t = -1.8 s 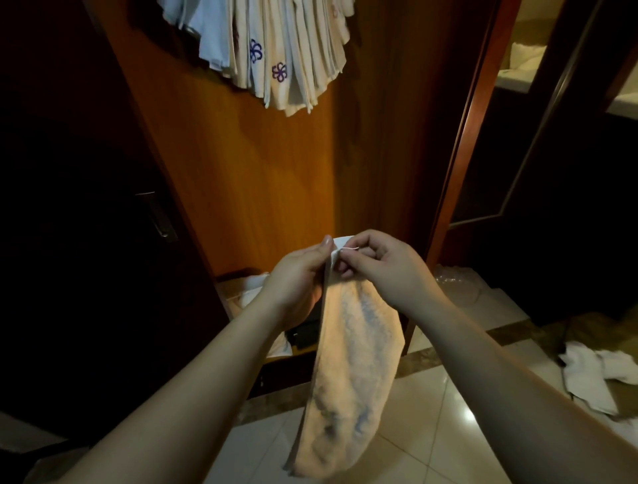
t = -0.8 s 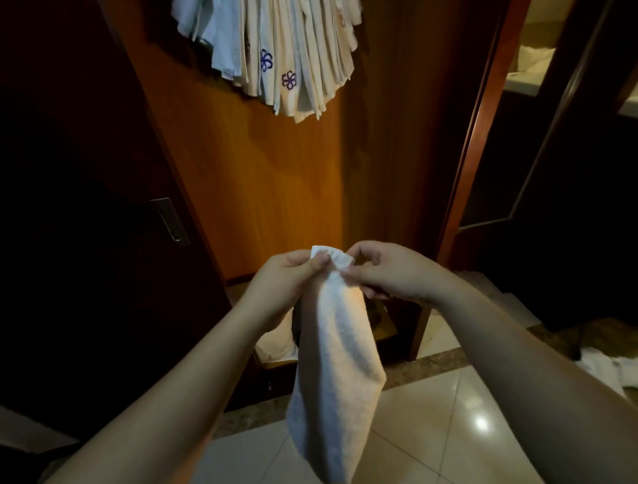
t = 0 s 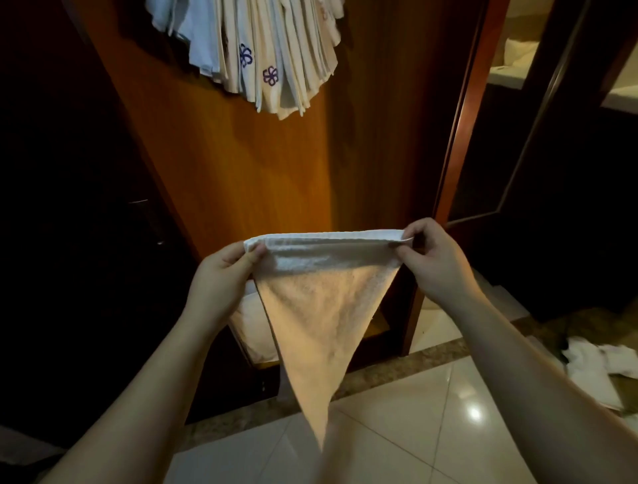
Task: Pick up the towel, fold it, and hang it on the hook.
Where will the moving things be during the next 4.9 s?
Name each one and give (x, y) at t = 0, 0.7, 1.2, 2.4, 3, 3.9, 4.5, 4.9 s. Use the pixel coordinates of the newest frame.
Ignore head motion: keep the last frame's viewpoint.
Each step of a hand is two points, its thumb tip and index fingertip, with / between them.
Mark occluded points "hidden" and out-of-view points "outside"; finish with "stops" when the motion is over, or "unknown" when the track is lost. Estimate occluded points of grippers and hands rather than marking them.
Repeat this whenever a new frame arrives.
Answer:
white hand towel: (321, 309) (349, 314) (335, 304) (337, 320) (353, 308) (357, 291) (319, 299) (329, 306)
left hand: (264, 241)/(273, 240) (265, 219)/(284, 221) (264, 220)/(280, 223) (327, 293)/(342, 285) (317, 267)/(317, 252) (354, 241)/(357, 246) (298, 174)/(294, 187) (288, 156)/(310, 202)
right hand: (392, 243)/(397, 236) (408, 203)/(409, 196) (402, 240)/(375, 236) (340, 295)/(320, 292) (363, 250)/(344, 275) (382, 217)/(349, 232) (340, 301)/(308, 292) (334, 212)/(304, 212)

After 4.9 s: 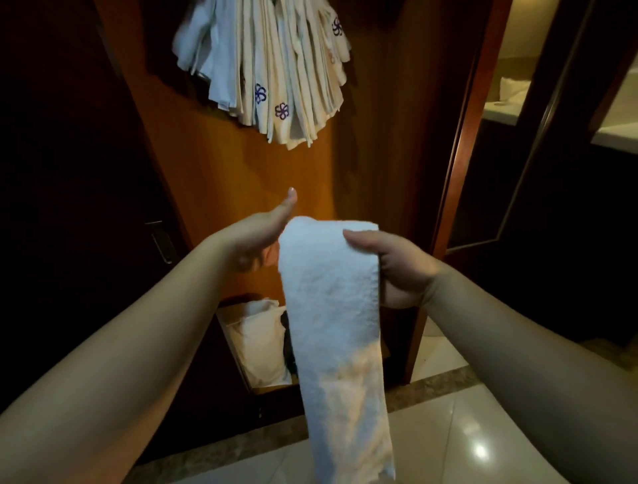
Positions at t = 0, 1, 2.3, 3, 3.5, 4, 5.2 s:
white hand towel: (334, 324) (277, 97) outside outside outside outside (215, 72)
left hand: (299, 185)/(317, 227) (305, 156)/(319, 176) outside/(246, 20) outside outside (228, 5)/(241, 29) (322, 230)/(317, 211)
right hand: (340, 238)/(312, 237) (329, 3)/(305, 35) outside/(329, 24) outside outside outside/(310, 3) (361, 247)/(369, 230)

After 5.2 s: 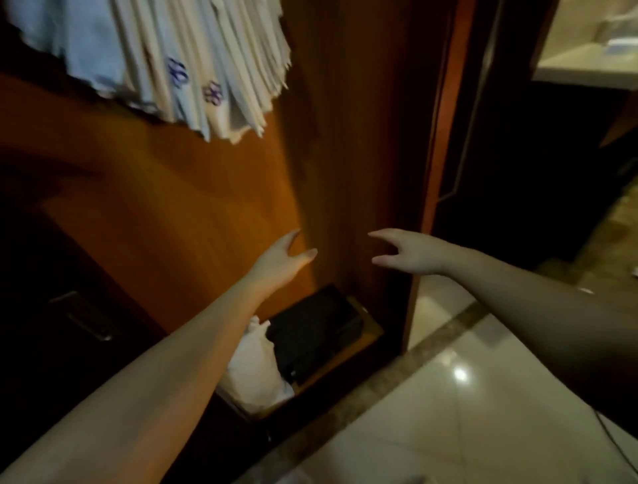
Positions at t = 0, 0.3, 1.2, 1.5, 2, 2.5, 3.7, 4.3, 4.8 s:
left hand: (316, 247)/(300, 222) (405, 286)/(391, 268) (600, 308)/(585, 306) (603, 286)/(594, 286) (620, 315)/(610, 318) (628, 357)/(614, 356) outside outside outside
right hand: (370, 258)/(368, 231) (469, 323)/(469, 298) outside outside outside outside outside outside outside

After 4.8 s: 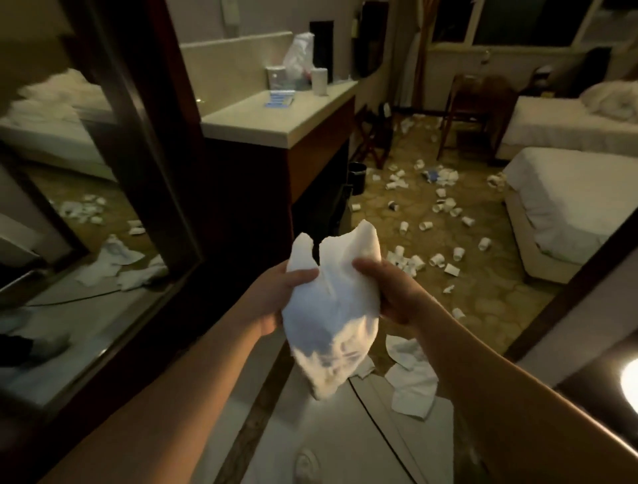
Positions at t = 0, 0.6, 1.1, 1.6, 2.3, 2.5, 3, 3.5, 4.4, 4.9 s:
white towel with purple flower logo: (332, 304) outside hidden hidden hidden hidden hidden hidden hidden hidden
left hand: (324, 274)/(322, 264) outside unknown
right hand: (350, 263)/(341, 260) (108, 440)/(111, 404) unknown

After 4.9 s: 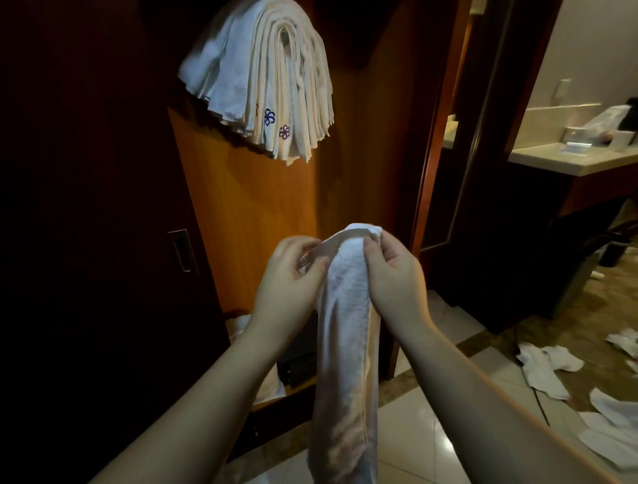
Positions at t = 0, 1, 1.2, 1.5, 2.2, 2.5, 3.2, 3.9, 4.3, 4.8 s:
white towel with purple flower logo: (347, 349) (344, 336) (352, 341) (354, 340) (334, 349) (330, 364) (326, 393) (340, 384) (348, 368) (358, 350)
left hand: (327, 253)/(328, 240) (277, 254)/(279, 221) (271, 258)/(276, 254) (291, 239)/(279, 239) (288, 241)/(306, 238) (277, 263)/(295, 264) (269, 306)/(286, 307) unknown
right hand: (368, 234)/(349, 230) (409, 237)/(390, 238) (402, 239)/(385, 246) (418, 222)/(399, 224) (389, 290)/(366, 288) (381, 274)/(372, 275) (374, 297)/(359, 310) (354, 282)/(322, 279) unknown

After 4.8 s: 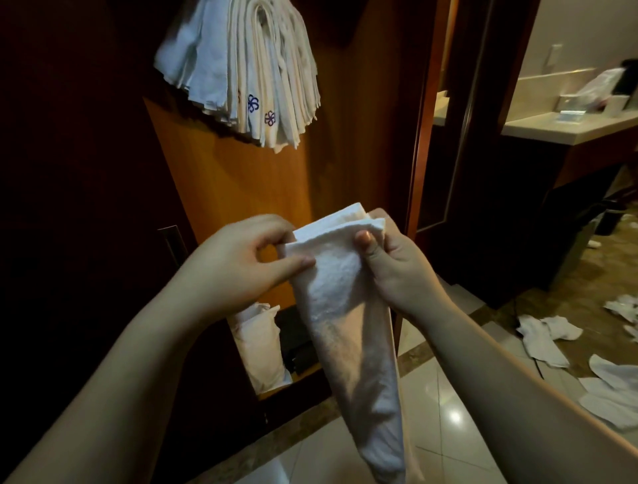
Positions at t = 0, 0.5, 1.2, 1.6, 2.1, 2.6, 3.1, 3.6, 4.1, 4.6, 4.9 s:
white towel with purple flower logo: (351, 334) (341, 327) (328, 288) (327, 279) (329, 308) (318, 317) (325, 286) (341, 203) (355, 170) (342, 174) (343, 182)
left hand: (317, 259)/(304, 257) (297, 231)/(303, 205) (312, 179)/(314, 183) (293, 156)/(282, 162) (287, 176)/(271, 182) (273, 197)/(259, 199) (271, 188)/(280, 205) (343, 231)/(312, 188) (300, 268)/(306, 268) (217, 193)/(211, 183) (243, 241)/(246, 224)
right hand: (359, 227)/(340, 234) (343, 233)/(334, 214) (338, 248)/(317, 276) (358, 265)/(320, 291) (348, 321)/(325, 320) (338, 320)/(309, 309) (338, 204)/(321, 205) (325, 150)/(327, 166) (376, 116)/(371, 125) (421, 124)/(431, 117) (423, 135)/(432, 127)

